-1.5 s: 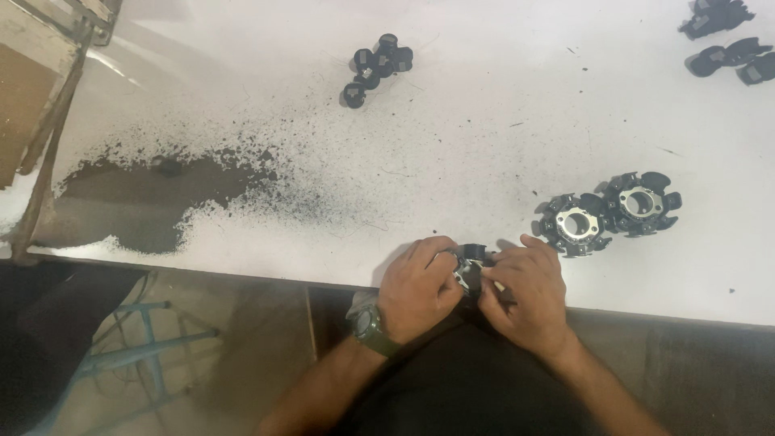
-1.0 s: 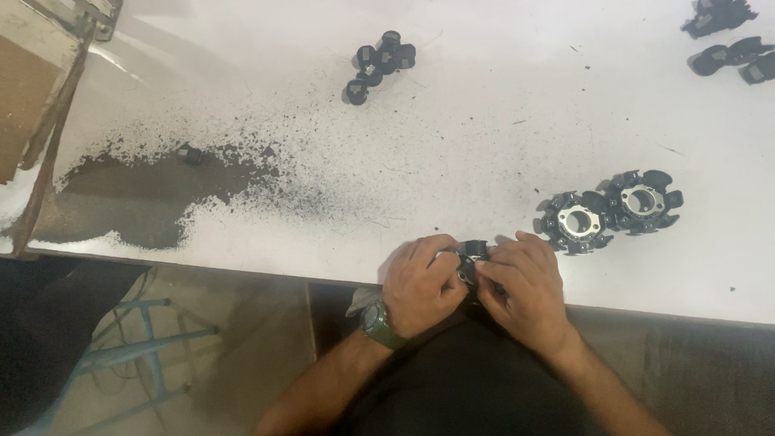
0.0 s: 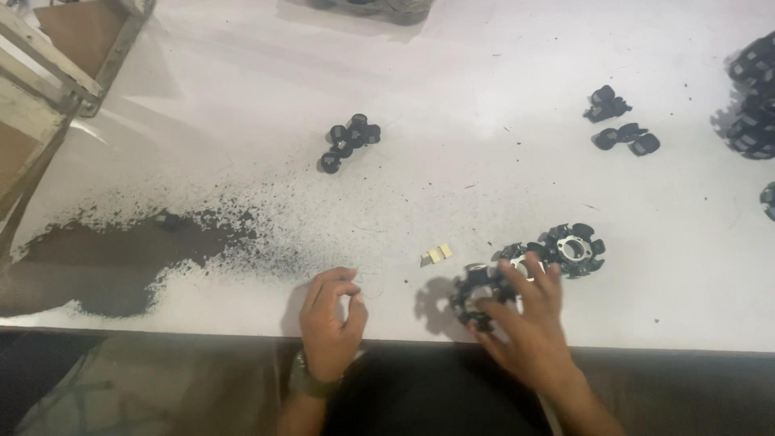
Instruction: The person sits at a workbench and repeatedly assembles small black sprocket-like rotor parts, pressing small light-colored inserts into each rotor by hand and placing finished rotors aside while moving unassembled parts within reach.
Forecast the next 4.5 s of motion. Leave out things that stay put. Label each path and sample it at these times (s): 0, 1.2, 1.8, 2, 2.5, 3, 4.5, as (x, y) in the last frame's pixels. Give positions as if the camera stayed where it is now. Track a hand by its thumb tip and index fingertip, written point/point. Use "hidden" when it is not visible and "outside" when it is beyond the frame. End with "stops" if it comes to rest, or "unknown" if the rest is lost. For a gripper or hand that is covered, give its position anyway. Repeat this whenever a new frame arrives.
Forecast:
black rotor with metal hub: (482, 297) (620, 240) (476, 304) (468, 303) (760, 153) hidden hidden
black rotor with metal hub: (524, 265) (594, 245) (466, 304) (458, 303) (736, 164) hidden hidden
black rotor with metal hub: (573, 249) (569, 250) (456, 304) (448, 303) (715, 174) hidden hidden
small black bobbin piece: (170, 222) (170, 222) (170, 222) (170, 222) (170, 222) (170, 222) (226, 176)
left hand: (355, 295)/(354, 288) (347, 301)/(347, 293) (349, 296)/(347, 287) (344, 299)/(345, 291) (350, 297)/(349, 288) (385, 316)/(386, 310) (247, 170)/(230, 145)
right hand: (467, 327)/(479, 303) (563, 268)/(600, 247) (447, 345)/(463, 306) (443, 341)/(457, 306) (626, 266)/(675, 247) (606, 275)/(639, 259) (445, 275)/(432, 252)

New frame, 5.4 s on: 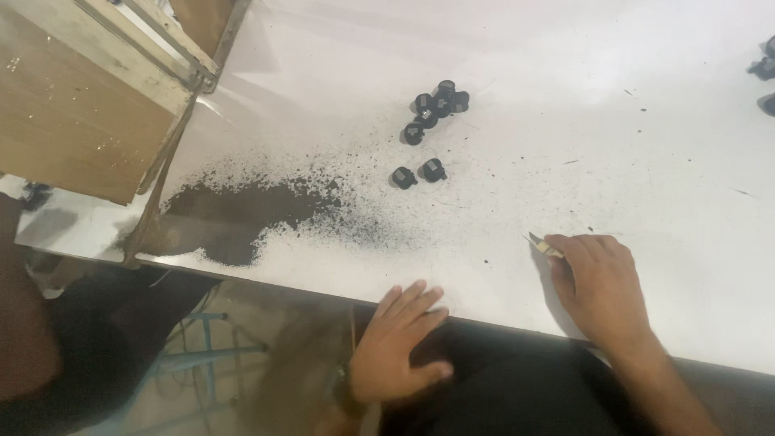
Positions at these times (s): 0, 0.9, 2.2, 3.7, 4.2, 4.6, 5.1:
blade with yellow taped handle: (546, 247) (535, 258) (537, 259) (543, 290) (541, 265) (540, 269) (562, 265)
small black bobbin piece: (432, 171) (458, 131) stops
small black bobbin piece: (403, 178) (422, 130) (484, 254) (531, 282) (539, 283) (535, 283) (530, 286)
left hand: (445, 364)/(442, 312) (483, 153)/(455, 107) (483, 250)/(487, 236) (518, 287)/(530, 268) (528, 291)/(532, 273) (532, 301)/(538, 292) (523, 333)/(512, 293)
right hand: (552, 262)/(550, 241) (548, 275)/(548, 252) (552, 271)/(547, 257) (559, 317)/(562, 308) (534, 307)/(542, 267) (538, 305)/(545, 271) (548, 301)/(563, 275)

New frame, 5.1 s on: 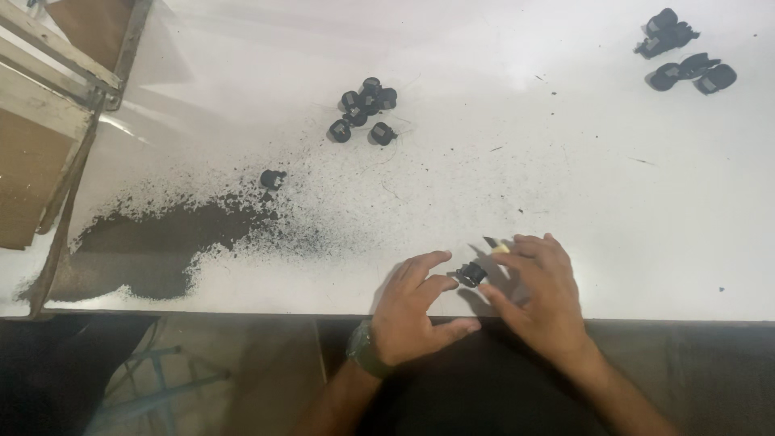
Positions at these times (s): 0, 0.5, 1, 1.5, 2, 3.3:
blade with yellow taped handle: (499, 248) (492, 288) (488, 288) (488, 289) (488, 291) (484, 243)
left hand: (469, 322)/(454, 284) (465, 288)/(460, 277) (459, 283)/(457, 276) (462, 277)/(460, 271) (457, 278)/(457, 271) (465, 279)/(471, 250)
right hand: (489, 286)/(499, 260) (487, 296)/(496, 278) (482, 296)/(487, 276) (481, 290)/(485, 277) (483, 298)/(484, 284) (476, 283)/(478, 251)

